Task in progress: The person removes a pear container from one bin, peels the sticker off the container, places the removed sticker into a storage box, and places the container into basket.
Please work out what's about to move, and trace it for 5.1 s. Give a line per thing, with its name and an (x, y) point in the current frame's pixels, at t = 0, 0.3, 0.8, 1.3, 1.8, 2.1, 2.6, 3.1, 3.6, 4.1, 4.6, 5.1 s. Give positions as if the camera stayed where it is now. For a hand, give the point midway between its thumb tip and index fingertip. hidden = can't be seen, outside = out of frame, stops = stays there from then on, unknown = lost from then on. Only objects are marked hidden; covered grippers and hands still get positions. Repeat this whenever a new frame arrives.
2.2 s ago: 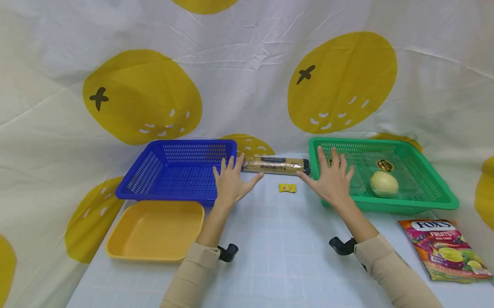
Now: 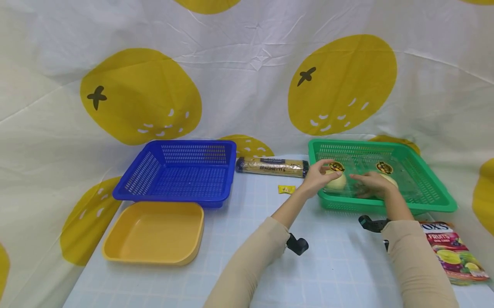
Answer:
clear plastic pear container: (341, 175) (343, 174) (344, 161) (344, 160) (347, 160) (346, 160) (334, 166) (321, 175) (308, 185) (292, 196) (281, 212) (271, 222)
black and yellow sticker: (337, 166) (338, 166) (345, 152) (345, 150) (348, 148) (346, 148) (334, 154) (320, 163) (307, 173) (291, 185) (280, 201) (270, 212)
left hand: (340, 167) (345, 169) (339, 166) (331, 164) (332, 159) (328, 160) (313, 169) (298, 179) (284, 191) (266, 205) (256, 221) (249, 230)
right hand: (356, 178) (357, 174) (366, 164) (369, 162) (374, 161) (373, 162) (359, 168) (345, 176) (332, 185) (316, 197) (303, 215) (292, 226)

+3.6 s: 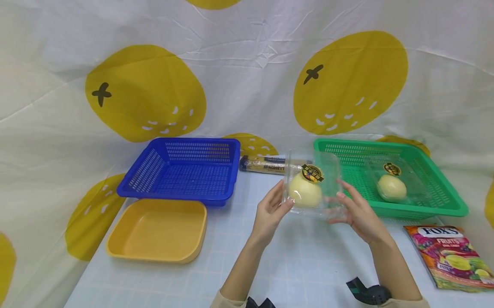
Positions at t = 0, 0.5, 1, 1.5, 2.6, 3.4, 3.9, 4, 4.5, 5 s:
clear plastic pear container: (313, 186) (296, 197) (284, 213) (274, 222) (270, 229) stops
black and yellow sticker: (312, 174) (295, 186) (283, 202) (274, 213) (267, 219) stops
left hand: (288, 192) (270, 206) (259, 221) (252, 231) (250, 230) (260, 213) (262, 215) stops
right hand: (338, 187) (321, 199) (307, 217) (295, 227) (289, 229) stops

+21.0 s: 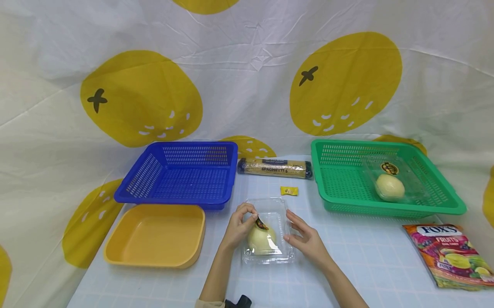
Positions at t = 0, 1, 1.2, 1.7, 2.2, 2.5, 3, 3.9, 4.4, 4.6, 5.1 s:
black and yellow sticker: (261, 223) (260, 224) (259, 223) (259, 223) (259, 223) (258, 222) (257, 221) (251, 214) (232, 215) (209, 216) (160, 221)
left hand: (257, 219) (255, 219) (255, 219) (255, 218) (255, 218) (254, 218) (253, 217) (244, 212) (223, 215) (199, 217) (151, 224)

